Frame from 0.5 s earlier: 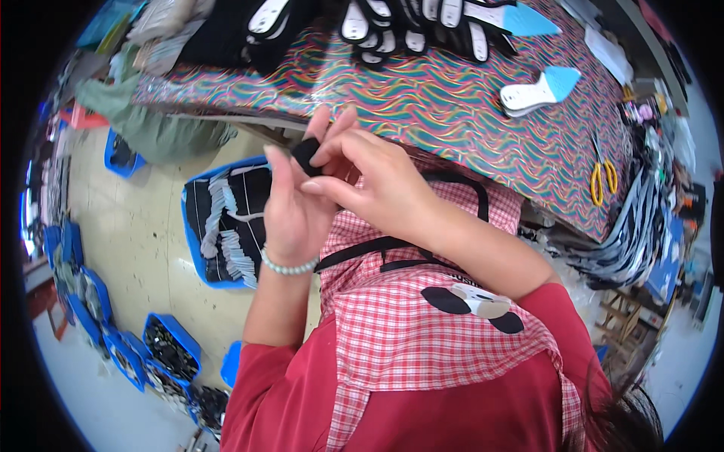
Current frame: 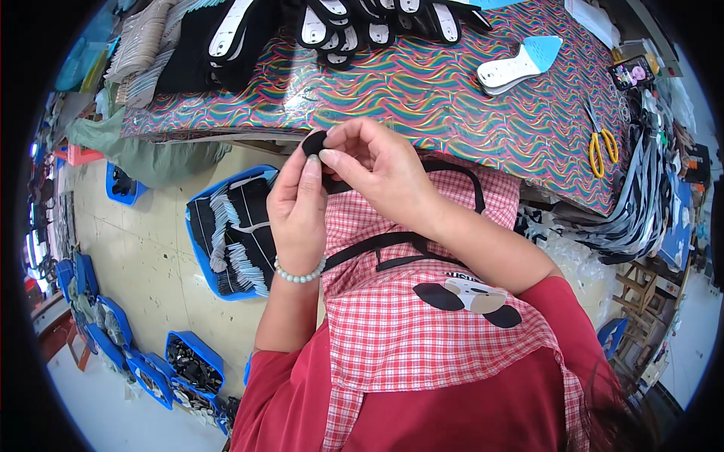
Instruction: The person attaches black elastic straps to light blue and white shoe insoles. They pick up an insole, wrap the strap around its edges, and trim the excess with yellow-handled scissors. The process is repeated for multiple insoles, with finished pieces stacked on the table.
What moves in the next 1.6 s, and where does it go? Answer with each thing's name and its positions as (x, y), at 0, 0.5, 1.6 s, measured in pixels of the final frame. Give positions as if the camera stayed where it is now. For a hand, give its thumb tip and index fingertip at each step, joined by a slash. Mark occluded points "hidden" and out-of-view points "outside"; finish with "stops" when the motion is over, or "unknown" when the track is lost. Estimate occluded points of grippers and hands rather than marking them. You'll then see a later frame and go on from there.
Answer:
long black elastic strap: (319, 149) (328, 160) (548, 266)
left hand: (311, 167)/(316, 140) (309, 167)/(316, 145) (186, 225)/(185, 218)

